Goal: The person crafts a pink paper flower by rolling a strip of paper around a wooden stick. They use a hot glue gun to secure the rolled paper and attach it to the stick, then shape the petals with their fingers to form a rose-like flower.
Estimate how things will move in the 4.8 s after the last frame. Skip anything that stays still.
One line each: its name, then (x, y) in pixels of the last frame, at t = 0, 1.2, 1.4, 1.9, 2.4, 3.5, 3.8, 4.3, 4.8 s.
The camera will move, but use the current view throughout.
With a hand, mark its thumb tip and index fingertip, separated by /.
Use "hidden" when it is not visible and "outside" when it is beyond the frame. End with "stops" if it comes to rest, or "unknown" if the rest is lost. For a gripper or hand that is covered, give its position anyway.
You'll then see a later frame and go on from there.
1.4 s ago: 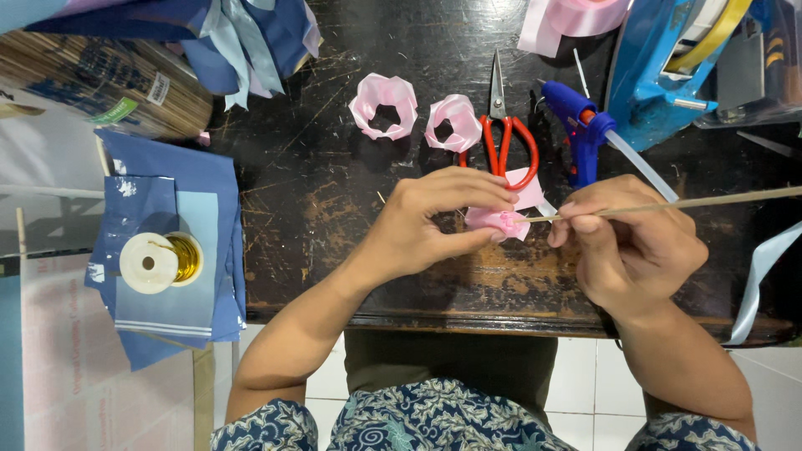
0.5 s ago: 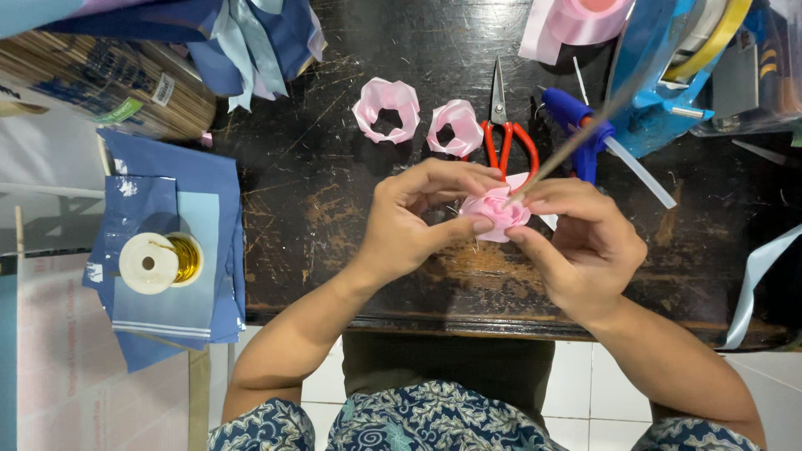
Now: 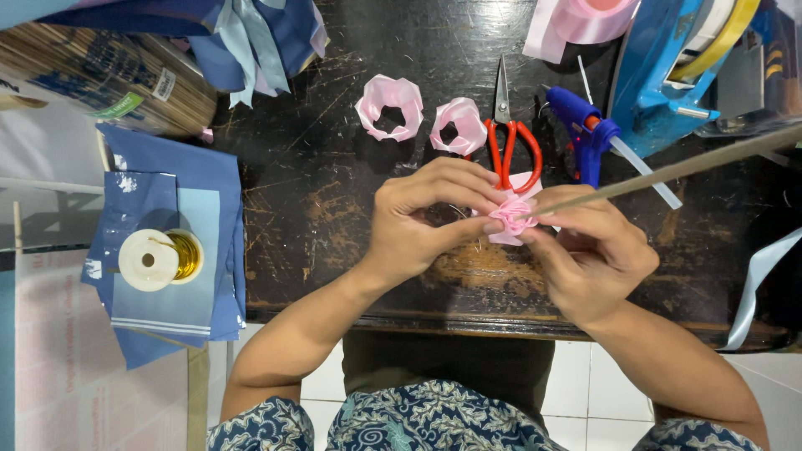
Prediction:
pink ribbon rose on a wooden stick: (513, 215) (513, 238) (519, 237) (513, 247) (511, 239) (509, 212) (509, 216) (508, 208) (502, 203)
left hand: (501, 228)/(494, 213) (503, 246)/(497, 233) (506, 252)/(505, 237) (499, 254)/(498, 246) (499, 240)/(497, 238) (500, 217)/(500, 202) (503, 225)/(484, 180) (503, 213)/(495, 184) (507, 210)/(497, 179)
right hand: (517, 230)/(546, 217) (519, 237)/(538, 244) (535, 231)/(544, 245) (520, 246)/(535, 250) (523, 239)/(523, 239) (514, 216)/(522, 205) (514, 220)/(519, 211) (511, 211)/(518, 198) (505, 208)/(516, 199)

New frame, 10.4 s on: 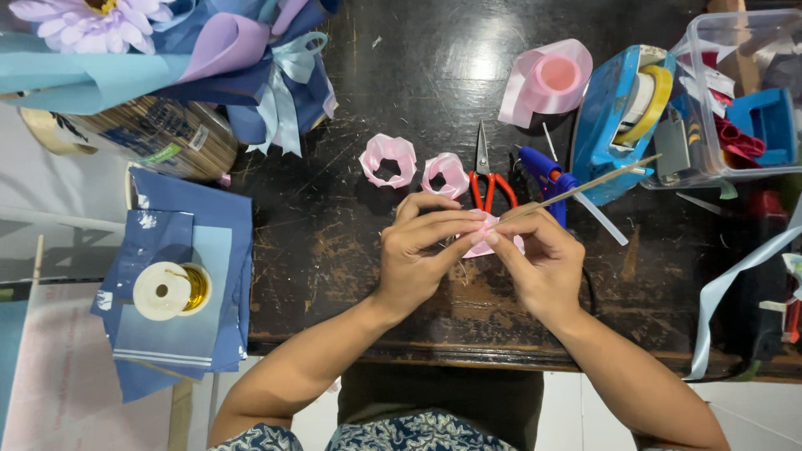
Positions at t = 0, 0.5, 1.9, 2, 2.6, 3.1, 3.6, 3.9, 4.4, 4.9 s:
left hand: (485, 235)/(483, 225) (487, 237)/(484, 227) (483, 233)/(482, 226) (483, 233)/(482, 227) (484, 238)/(484, 232) (485, 238)/(485, 231) (486, 238)/(483, 231) (484, 238)/(484, 233) (483, 234)/(477, 231) (484, 242)/(464, 246)

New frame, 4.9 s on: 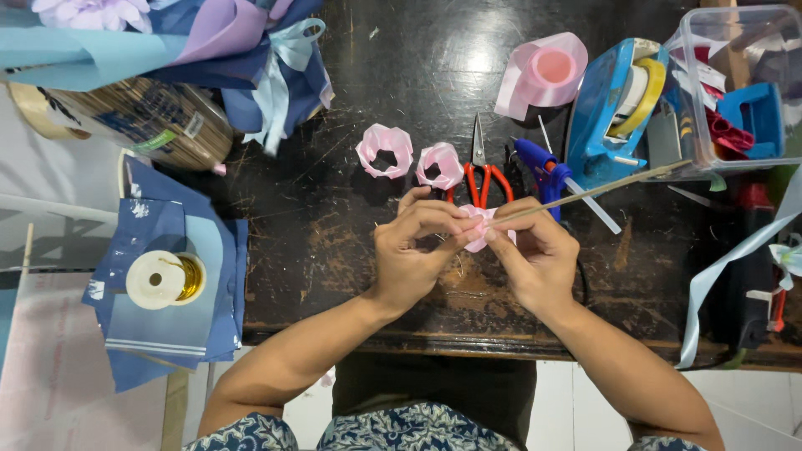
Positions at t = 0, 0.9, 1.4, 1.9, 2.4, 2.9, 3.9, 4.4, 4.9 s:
pink ribbon rose on a wooden stick: (479, 227) (480, 227) (453, 216) (449, 167) (463, 188) (451, 247) (481, 322) (481, 334) (538, 219)
left hand: (481, 230)/(461, 234) (479, 230)/(469, 214) (473, 220)/(455, 188) (458, 206)/(448, 179) (464, 214)/(466, 201) (459, 273)/(456, 243) (478, 302)/(474, 281) (459, 307)/(478, 300) (461, 254)/(463, 248)
right hand: (485, 229)/(493, 227) (497, 221)/(498, 214) (500, 219)/(500, 202) (507, 244)/(491, 241) (460, 266)/(463, 252) (463, 277)/(450, 266) (477, 283)/(479, 273) (471, 281)/(458, 265) (498, 255)/(505, 252)

